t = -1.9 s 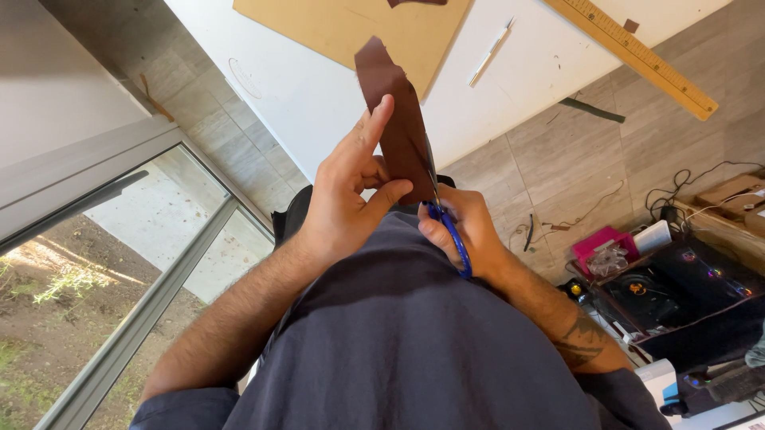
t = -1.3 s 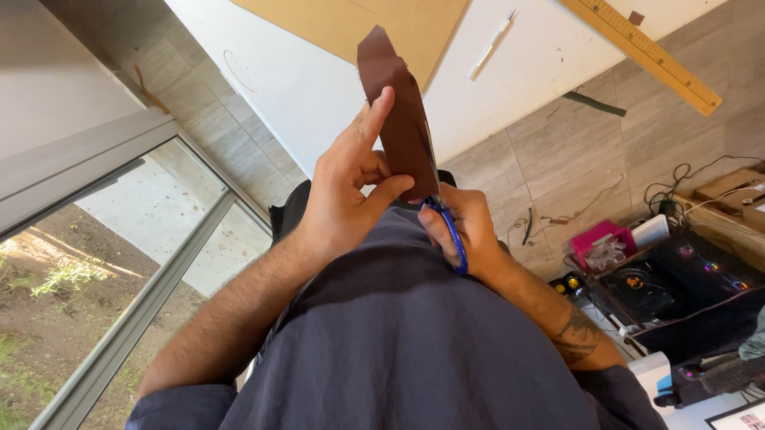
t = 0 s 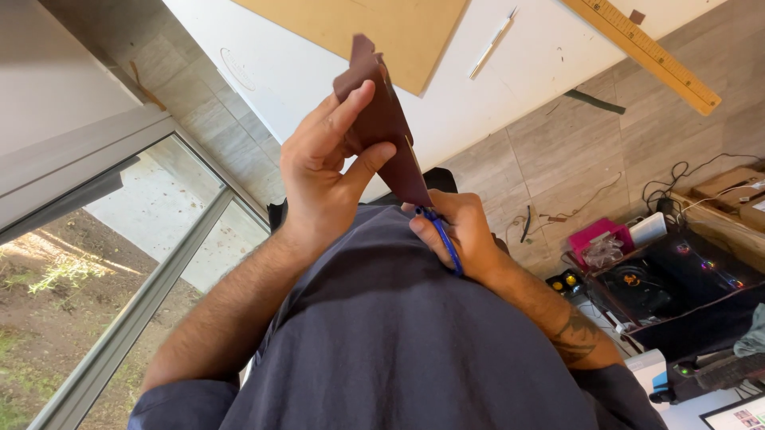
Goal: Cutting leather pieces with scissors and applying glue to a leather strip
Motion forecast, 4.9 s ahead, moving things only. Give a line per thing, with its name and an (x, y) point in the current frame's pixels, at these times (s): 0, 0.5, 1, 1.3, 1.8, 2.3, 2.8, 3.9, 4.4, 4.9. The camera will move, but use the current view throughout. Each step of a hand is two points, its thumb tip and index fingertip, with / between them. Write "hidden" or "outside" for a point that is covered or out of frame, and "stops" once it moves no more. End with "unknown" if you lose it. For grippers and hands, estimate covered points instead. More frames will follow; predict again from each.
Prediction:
brown leather strip: (385, 125) (383, 138) (383, 134) (381, 119) (378, 118) (246, 108) (331, 134) (386, 132) (332, 116) (331, 130)
blue-handled scissors: (429, 213) (428, 212) (429, 213) (427, 203) (429, 192) (442, 92) (426, 74) stops
thin curled leather trimming: hidden hidden hidden hidden (398, 94) (375, 62) stops
left hand: (392, 147)/(366, 88) (396, 156)/(374, 102) (396, 158)/(371, 98) (402, 162)/(379, 99) (391, 156)/(363, 88) (279, 129)/(250, 92) (338, 167)/(305, 91) (313, 186)/(311, 215) (261, 94)/(276, 84) (244, 142)/(245, 138)
right hand: (413, 219)/(408, 217) (410, 217)/(420, 226) (408, 215)/(417, 225) (409, 211)/(420, 222) (415, 201)/(423, 207) (435, 119)/(456, 88) (395, 112)/(343, 129) (480, 52)/(469, 49) (397, 139)/(390, 138) (411, 191)/(413, 192)

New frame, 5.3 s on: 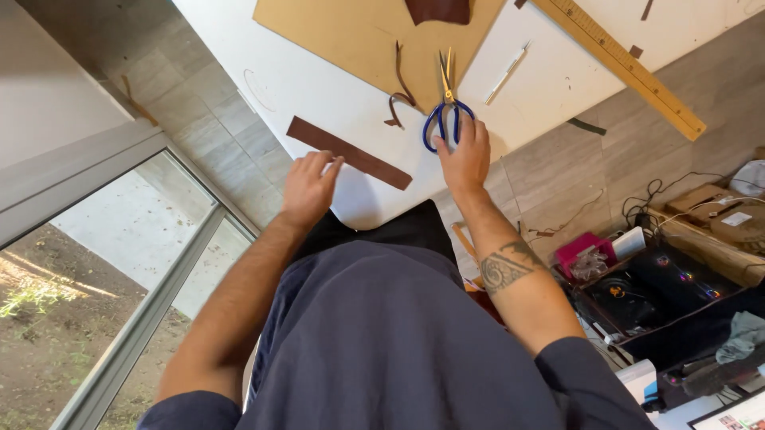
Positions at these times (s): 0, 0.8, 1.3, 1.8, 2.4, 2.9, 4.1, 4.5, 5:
brown leather strip: (350, 153) (366, 166) (408, 172) (417, 174) (420, 172) (419, 172) (431, 214) (505, 270) (627, 330)
blue-handled scissors: (449, 102) (476, 186) (449, 228) (444, 217) (443, 212) (441, 209) (445, 95) stops
left hand: (336, 172)/(340, 163) (395, 178)/(398, 157) (405, 168)/(401, 148) (410, 172)/(407, 151) (412, 169)/(410, 138) (412, 171)/(412, 126) (432, 224)/(436, 200) (462, 250)/(460, 245) (586, 312)/(597, 303)
right hand: (439, 141)/(463, 118) (455, 215)/(467, 173) (446, 260)/(423, 224) (437, 243)/(422, 205) (430, 230)/(425, 207) (423, 223)/(426, 212) (437, 220)/(444, 224) (567, 299)/(561, 299) (670, 395)/(655, 394)

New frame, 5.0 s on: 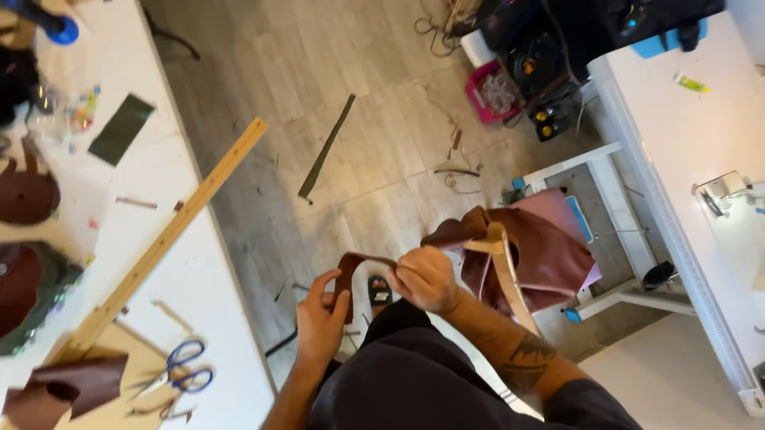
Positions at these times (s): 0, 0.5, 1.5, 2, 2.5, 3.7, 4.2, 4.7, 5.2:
brown leather strip: (356, 260) (395, 254) (489, 128) (560, 94) (629, 72) (681, 123) stops
green glue tube: (690, 82) (690, 82) (690, 82) (690, 82) (690, 82) (690, 82) (690, 82) (697, 78) (714, 76)
small yellow glue cap: (705, 90) (705, 90) (705, 90) (705, 90) (705, 90) (705, 90) (705, 90) (709, 90) (726, 83)
left hand: (343, 290)/(341, 272) (388, 262)/(390, 233) (481, 129)/(481, 132) (551, 89)/(543, 82) (621, 64)/(616, 67) (608, 106)/(614, 110) (619, 94)/(621, 99) (671, 84)/(683, 72) (694, 69)/(694, 72)
right hand: (387, 267)/(399, 270) (406, 251)/(410, 248) unknown

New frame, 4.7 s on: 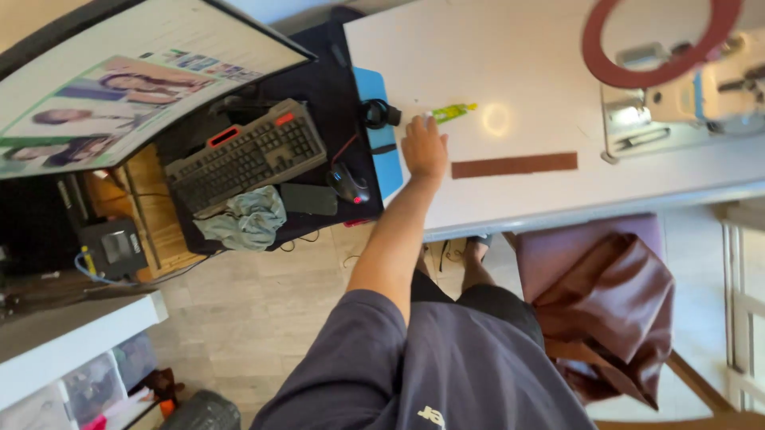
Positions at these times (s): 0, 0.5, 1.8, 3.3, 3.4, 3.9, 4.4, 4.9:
green glue tube: (448, 113) (460, 121) (550, 256) (532, 251) (529, 249) (562, 229) (526, 212) (519, 206)
small yellow glue cap: (472, 106) (478, 115) hidden (506, 243) (500, 230) (479, 179) (463, 142) (463, 142)
left hand: (446, 138)/(432, 121) (438, 129)/(445, 135) (510, 253)/(501, 261) (512, 249)/(508, 242) (508, 241)/(504, 250) (469, 145)/(466, 144) (525, 226)/(511, 240) (517, 214)/(511, 232)
right hand: (692, 411)/(658, 402) (550, 291)/(556, 290) (524, 253)/(519, 243) (547, 255)/(534, 252) (546, 253)/(533, 251) (562, 241)/(562, 240) (523, 225)/(523, 225) (513, 220)/(516, 220)

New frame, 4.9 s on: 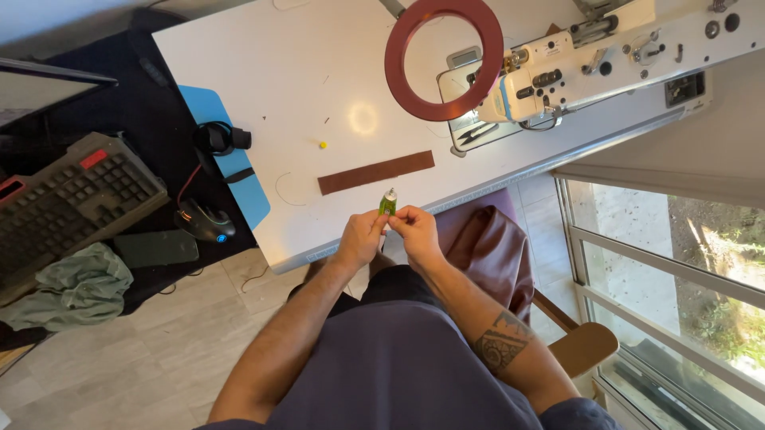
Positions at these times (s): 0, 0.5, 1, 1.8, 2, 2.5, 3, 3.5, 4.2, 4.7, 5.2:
green glue tube: (387, 205) (387, 204) (380, 206) (372, 206) (368, 204) (353, 206) (350, 207) (347, 206) (365, 201) (390, 195) (422, 188)
left hand: (387, 213)/(386, 231) (385, 209)/(375, 226) (375, 210)/(374, 227) (371, 211)/(367, 224) (366, 210)/(365, 222) (350, 205)/(350, 220) (348, 211)/(352, 226) (343, 214)/(353, 224) (360, 206)/(366, 220) (388, 202)/(391, 214) (417, 192)/(421, 205)
right hand: (386, 218)/(389, 218) (385, 215)/(387, 210) (380, 214)/(383, 209) (374, 212)/(375, 213) (370, 211)/(371, 212) (354, 209)/(355, 208) (350, 209)/(353, 210) (348, 211)/(353, 212) (364, 202)/(368, 210) (391, 197)/(394, 204) (420, 188)/(421, 193)

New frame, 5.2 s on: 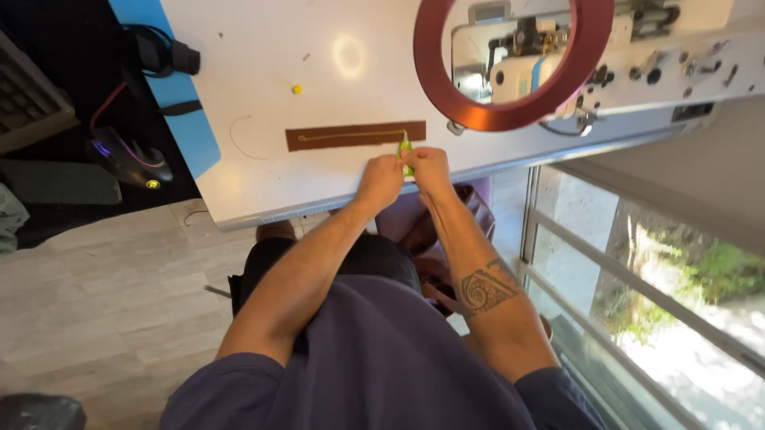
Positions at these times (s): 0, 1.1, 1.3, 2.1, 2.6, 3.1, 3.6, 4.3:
green glue tube: (405, 154) (388, 156) (365, 158) (310, 163) (366, 171) (363, 167) (393, 182) (400, 198)
small yellow glue cap: (298, 88) (298, 88) (298, 88) (298, 88) (311, 117) (329, 156) (374, 175) hidden
left hand: (400, 158)/(400, 173) (380, 161)/(386, 173) (360, 165)/(365, 177) (303, 169)/(309, 189) (315, 79)/(315, 79) (326, 144)/(328, 151) (376, 165)/(375, 177) (390, 205)/(380, 208)
right hand: (403, 153)/(402, 159) (385, 152)/(388, 161) (362, 155)/(366, 164) (308, 160)/(315, 175) (363, 161)/(369, 156) (363, 168)/(360, 165) (400, 180)/(399, 179) (399, 203)/(395, 197)

